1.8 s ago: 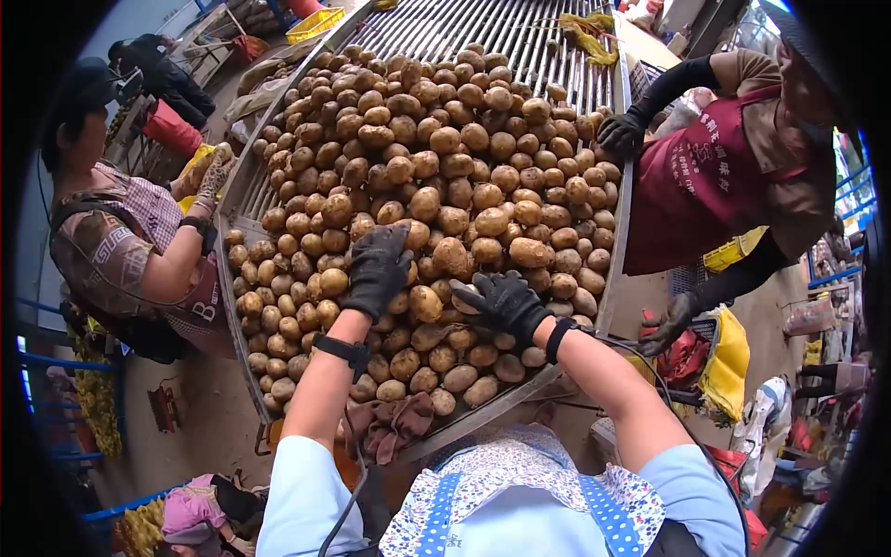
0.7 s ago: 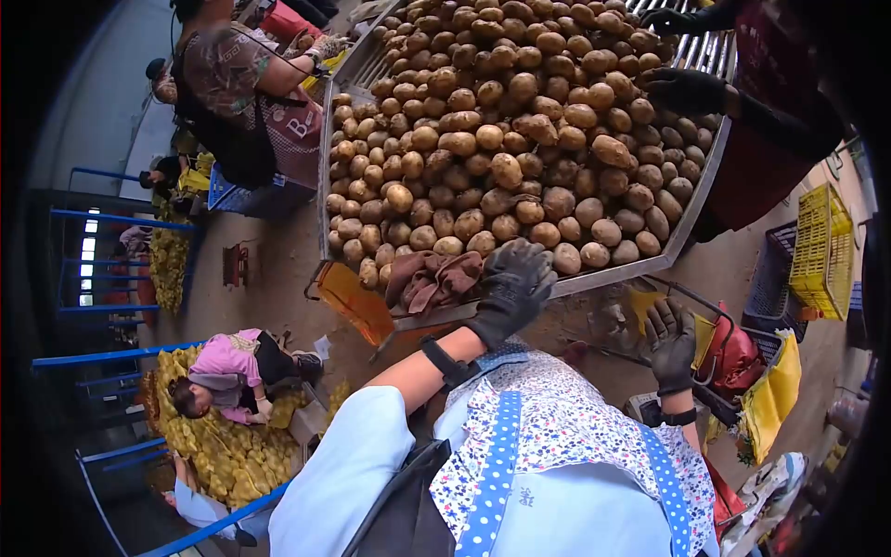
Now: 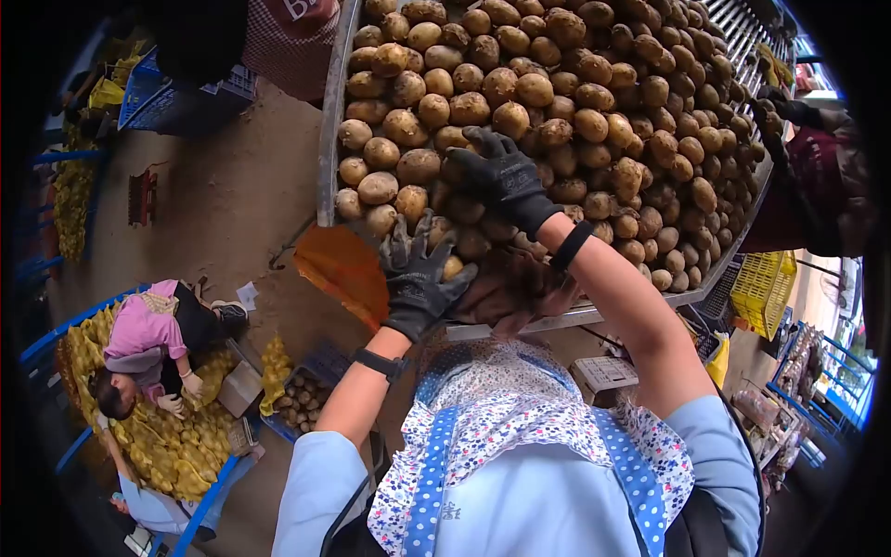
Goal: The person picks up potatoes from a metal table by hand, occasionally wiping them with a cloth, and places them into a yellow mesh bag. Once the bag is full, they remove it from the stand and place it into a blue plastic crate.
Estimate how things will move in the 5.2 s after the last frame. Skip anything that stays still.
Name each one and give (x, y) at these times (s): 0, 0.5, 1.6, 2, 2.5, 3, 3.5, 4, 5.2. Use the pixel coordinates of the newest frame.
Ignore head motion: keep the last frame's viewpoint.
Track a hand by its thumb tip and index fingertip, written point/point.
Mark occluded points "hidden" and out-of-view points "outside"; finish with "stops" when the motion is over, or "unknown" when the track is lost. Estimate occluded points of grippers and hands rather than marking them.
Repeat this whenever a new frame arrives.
reddish-brown cloth: (515, 290) (515, 290) (535, 291) (542, 292) (523, 290) (504, 288) (504, 288) (530, 284) (512, 359)
small round potato: (450, 267) (421, 272) hidden hidden hidden hidden hidden hidden hidden
handful of potatoes: hidden hidden hidden hidden hidden hidden (629, 154) (688, 346) hidden
left hand: (461, 268)/(451, 231) (438, 283)/(407, 239) (627, 329)/(651, 321) (554, 282)/(552, 253) (505, 301)/(501, 257) (535, 132)/(539, 110) (534, 154)/(528, 131) (561, 301)/(580, 257) (418, 339)/(415, 300)
right hand: (470, 173)/(451, 151) (393, 206)/(376, 189) (690, 323)/(680, 312) (696, 343)/(682, 327) (417, 210)/(414, 174) (580, 195)/(589, 168) (592, 152)/(581, 114) (706, 344)/(696, 325) (559, 414)/(578, 361)

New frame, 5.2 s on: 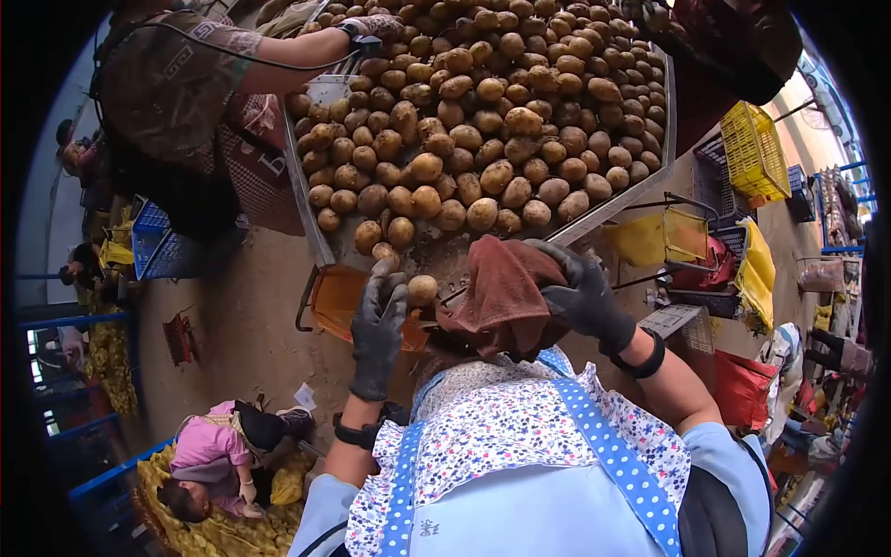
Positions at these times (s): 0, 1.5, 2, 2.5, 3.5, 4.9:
reddish-brown cloth: (498, 295) (479, 279) stops
handful of potatoes: hidden (426, 133) (452, 140) (519, 222) hidden hidden
left hand: (398, 293)/(385, 266) (420, 264)/(402, 244) (372, 155)/(359, 150) (509, 161)/(506, 141) (454, 204)/(460, 182) (475, 221)/(480, 199)
right hand: (531, 294)/(521, 241) (453, 153)/(444, 147) (458, 144)/(449, 131) (512, 209)/(501, 182) (519, 134)/(517, 126) (701, 217)/(686, 206)

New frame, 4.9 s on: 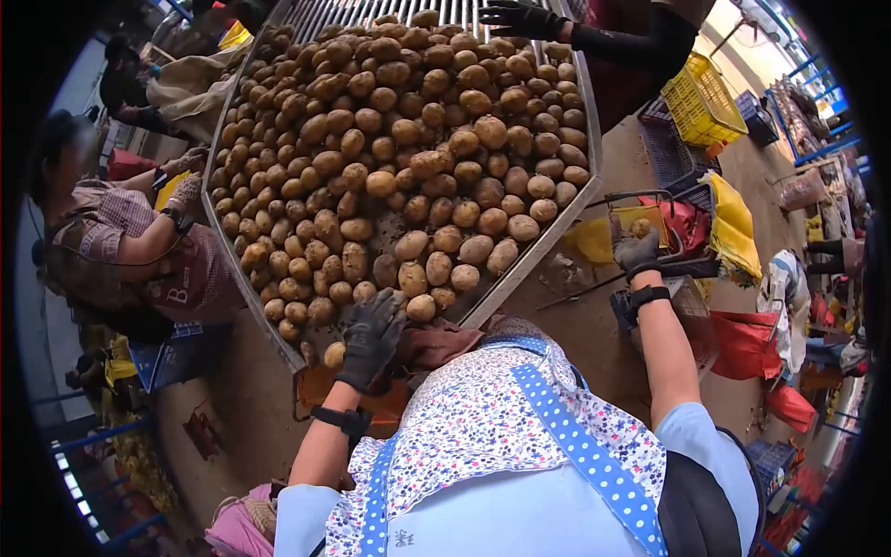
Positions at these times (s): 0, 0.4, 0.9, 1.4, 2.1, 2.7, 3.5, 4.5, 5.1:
large oval potato: hidden hidden hidden (318, 231) (267, 262) (588, 246) hidden hidden hidden
large brown potato: hidden hidden hidden (332, 141) (288, 132) (578, 219) hidden hidden hidden
handful of potatoes: hidden hidden hidden hidden hidden hidden hidden (411, 166) (647, 229)
left hand: (400, 320)/(398, 298) (384, 338)/(381, 324) (368, 332)/(359, 322) (306, 265)/(297, 254) (240, 269)/(258, 243) (478, 274)/(476, 234) (375, 295)/(368, 284) (308, 181)/(312, 175) (333, 210)/(339, 199)
right hand: (645, 219)/(625, 211) (373, 185)/(365, 144) (314, 177)/(301, 162) (310, 228)/(313, 227) (284, 141)/(271, 113) (614, 219)/(592, 211) (348, 172)/(330, 148) (412, 145)/(385, 150) (657, 214)/(643, 209)

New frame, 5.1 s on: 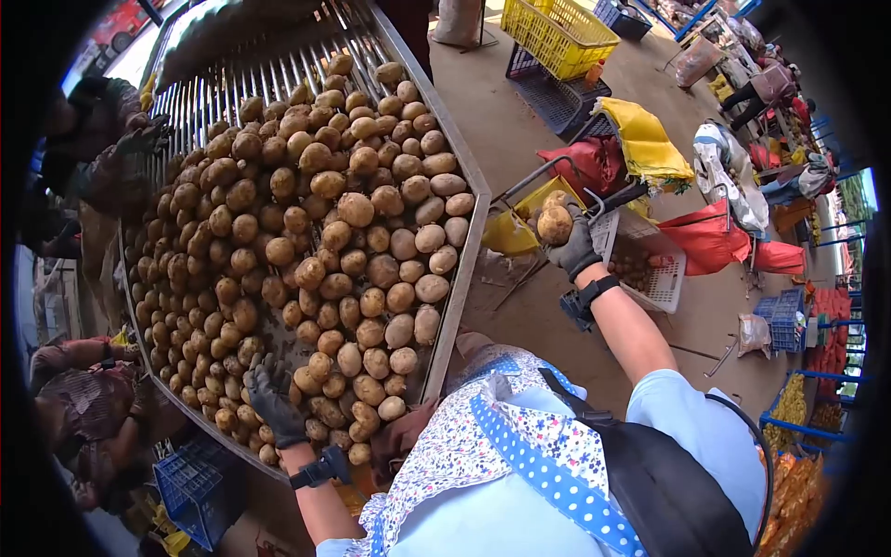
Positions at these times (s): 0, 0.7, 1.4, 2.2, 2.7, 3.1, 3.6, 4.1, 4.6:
handful of potatoes: hidden hidden hidden hidden (366, 203) (564, 212) hidden hidden hidden
large brown potato: hidden hidden hidden hidden (255, 295) (560, 207) hidden hidden hidden
handful of potatoes: hidden hidden hidden hidden hidden hidden hidden (311, 229) (490, 213)
left hand: (258, 372)/(259, 354) (282, 432)/(277, 419) (260, 377)/(260, 368) (252, 317)/(226, 311) (270, 310)/(255, 287) (550, 206)/(548, 202) (356, 181)/(343, 166) (313, 226)/(292, 204) (480, 233)/(467, 197)
right hand: (560, 200)/(543, 200) (398, 220)/(386, 206) (269, 212)/(275, 206) (291, 248)/(269, 246) (363, 187)/(343, 188) (577, 198)/(553, 207) (502, 163)/(485, 164) (320, 175)/(297, 156) (492, 177)/(468, 187)

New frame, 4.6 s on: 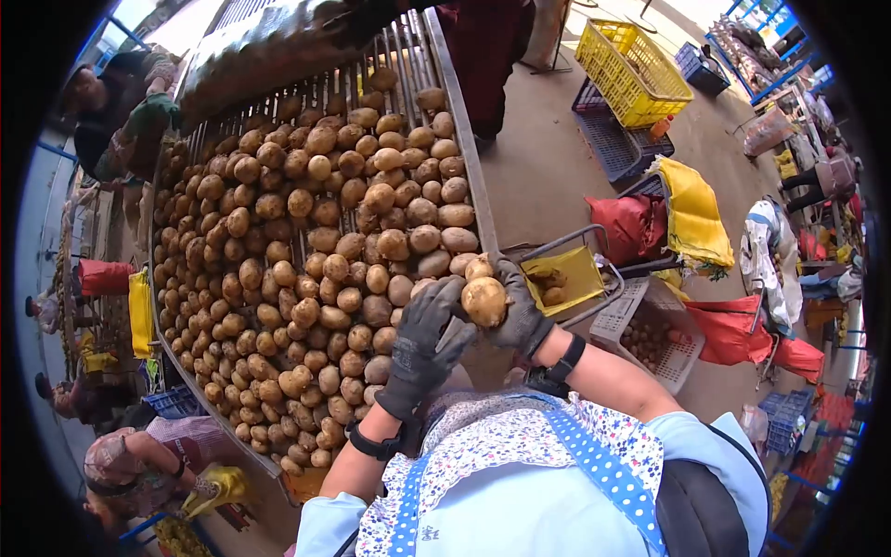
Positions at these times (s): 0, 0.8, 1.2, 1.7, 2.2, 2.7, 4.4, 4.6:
yellow mesh bag: (560, 281) (554, 283) (552, 270) (526, 278) (488, 427) (471, 555) outside hidden
left hand: (457, 325)/(450, 287) (533, 286)/(532, 290) (536, 285)/(537, 289) (511, 311)/(517, 304) (507, 464)/(512, 457) outside (433, 543)/(435, 543) (420, 518)/(418, 508)
right hand: (496, 255)/(467, 262) (605, 287)/(600, 274) (627, 270)/(620, 283) (604, 189)/(606, 159) (531, 410)/(526, 387) (464, 551)/(471, 546) outside/(467, 551) (716, 512)/(694, 507)

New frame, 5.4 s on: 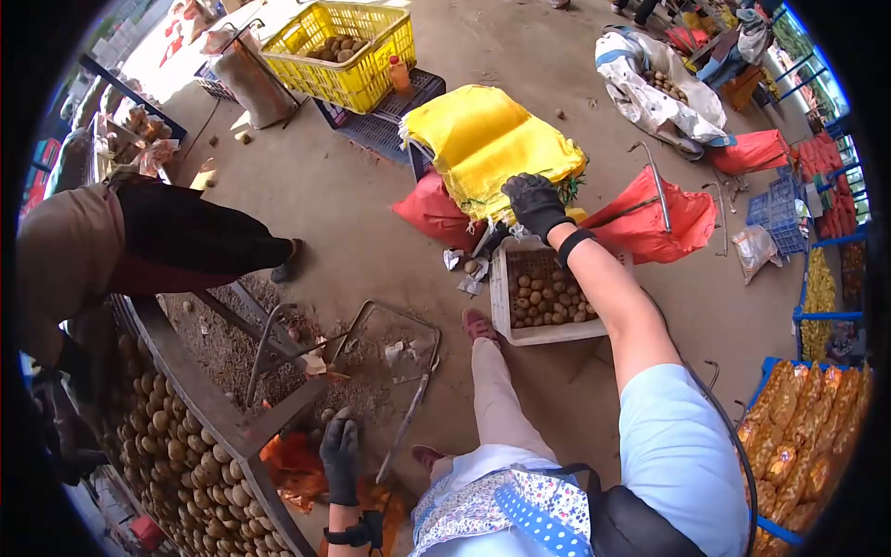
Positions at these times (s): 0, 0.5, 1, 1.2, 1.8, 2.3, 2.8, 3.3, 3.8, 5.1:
yellow mesh bag: (494, 146) (494, 146) (489, 141) (489, 146) (497, 142) (512, 83) (326, 187) (353, 268) (377, 358) (347, 403)
left hand: (352, 423)/(351, 411) (409, 265)/(406, 252) (445, 234)/(444, 223) (444, 235)/(442, 223) (418, 225)/(418, 214) (456, 106)/(464, 102) (258, 207)/(259, 189) (304, 312)/(291, 312) (307, 350)/(307, 349) (325, 442)/(323, 433)
right hand: (512, 198)/(509, 190) (527, 175)/(525, 166) (527, 172)/(527, 167) (523, 189)/(521, 183) (517, 96)/(523, 99) outside (314, 119)/(310, 129) (323, 195)/(327, 193) (314, 340)/(295, 332) (343, 377)/(351, 363)

